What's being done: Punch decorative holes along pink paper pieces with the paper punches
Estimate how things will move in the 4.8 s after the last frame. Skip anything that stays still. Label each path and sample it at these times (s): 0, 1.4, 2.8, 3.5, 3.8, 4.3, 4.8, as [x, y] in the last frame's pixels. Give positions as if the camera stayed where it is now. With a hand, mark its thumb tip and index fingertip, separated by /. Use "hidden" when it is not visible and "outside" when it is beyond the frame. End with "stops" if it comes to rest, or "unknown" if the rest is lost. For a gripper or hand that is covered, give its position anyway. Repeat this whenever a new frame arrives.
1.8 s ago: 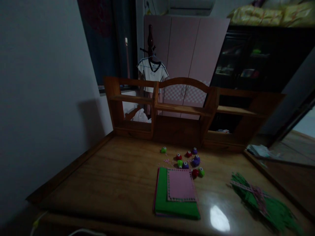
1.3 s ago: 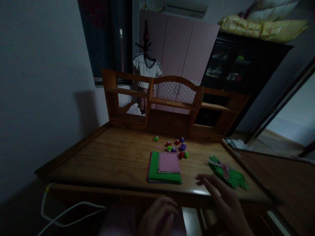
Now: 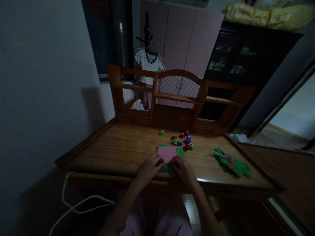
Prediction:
left hand: [165, 164]/[165, 163] [163, 160]/[162, 161] [172, 178]/[170, 162] [174, 173]/[171, 161] [170, 173]/[168, 160] [165, 174]/[162, 162] [158, 176]/[158, 164]

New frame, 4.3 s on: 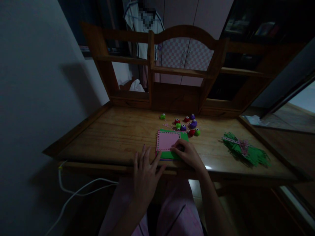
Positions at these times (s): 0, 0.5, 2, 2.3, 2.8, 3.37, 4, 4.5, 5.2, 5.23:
left hand: [165, 165]/[162, 151] [157, 167]/[157, 154] [163, 148]/[161, 148] [163, 149]/[163, 146] [164, 156]/[171, 152] [153, 159]/[163, 150] [160, 145]/[163, 142] [165, 149]/[162, 148] [168, 149]/[163, 147] [168, 150]/[163, 147]

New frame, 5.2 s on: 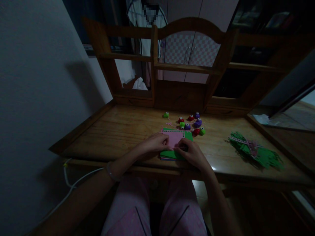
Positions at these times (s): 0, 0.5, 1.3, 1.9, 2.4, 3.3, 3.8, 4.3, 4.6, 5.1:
left hand: [172, 149]/[167, 146] [170, 150]/[167, 145] [168, 150]/[167, 145] [160, 152]/[166, 146] [171, 149]/[167, 145] [165, 151]/[167, 145] [165, 152]/[167, 145] [168, 151]/[167, 145] [161, 152]/[166, 146] [162, 144]/[168, 141]
right hand: [177, 148]/[177, 148] [179, 161]/[173, 150] [190, 160]/[183, 151] [191, 160]/[187, 149] [175, 159]/[169, 148] [191, 160]/[184, 150] [193, 154]/[189, 143] [188, 162]/[179, 150] [191, 162]/[182, 151] [194, 152]/[187, 144]

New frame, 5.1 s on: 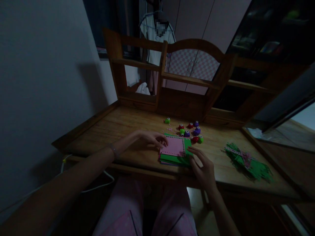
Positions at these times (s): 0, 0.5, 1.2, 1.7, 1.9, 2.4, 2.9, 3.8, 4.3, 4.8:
narrow punched pink paper strip: hidden hidden hidden hidden hidden hidden hidden [163, 155] [168, 158] [173, 155]
left hand: [163, 149]/[169, 146] [163, 149]/[168, 144] [162, 149]/[167, 145] [161, 149]/[168, 145] [161, 149]/[168, 145] [161, 151]/[168, 144] [161, 151]/[168, 145] [161, 154]/[167, 145] [161, 154]/[167, 145] [172, 155]/[171, 146]
right hand: [193, 158]/[188, 150] [164, 153]/[164, 150] [159, 152]/[160, 151] [159, 154]/[159, 155] [161, 154]/[160, 153] [162, 152]/[162, 152] [163, 152]/[162, 153] [171, 160]/[167, 152] [173, 159]/[173, 158] [179, 158]/[175, 152]

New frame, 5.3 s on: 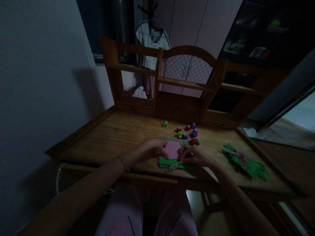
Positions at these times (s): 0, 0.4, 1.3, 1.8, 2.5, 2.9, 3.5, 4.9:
pink paper with punched border: [171, 149] [171, 150] [172, 150] [173, 149] [178, 152] [174, 151] stops
narrow punched pink paper strip: [173, 167] [187, 167] [204, 166] [240, 157] stops
left hand: [169, 158]/[167, 148] [169, 158]/[167, 149] [168, 158]/[168, 149] [178, 159]/[175, 150] [169, 157]/[178, 154] [166, 164]/[169, 159] [169, 162]/[167, 161] [170, 161]/[167, 159]
right hand: [183, 164]/[181, 162] [182, 160]/[178, 158] [207, 161]/[205, 163] [246, 157]/[249, 153] [196, 157]/[192, 144] [180, 161]/[174, 157] [181, 164]/[181, 164] [179, 162]/[180, 163]

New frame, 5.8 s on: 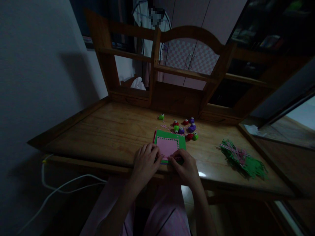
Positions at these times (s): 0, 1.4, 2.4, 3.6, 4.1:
left hand: [162, 155]/[160, 154] [160, 175]/[163, 159] [162, 175]/[166, 160] [165, 177]/[168, 161] [170, 157]/[168, 155]

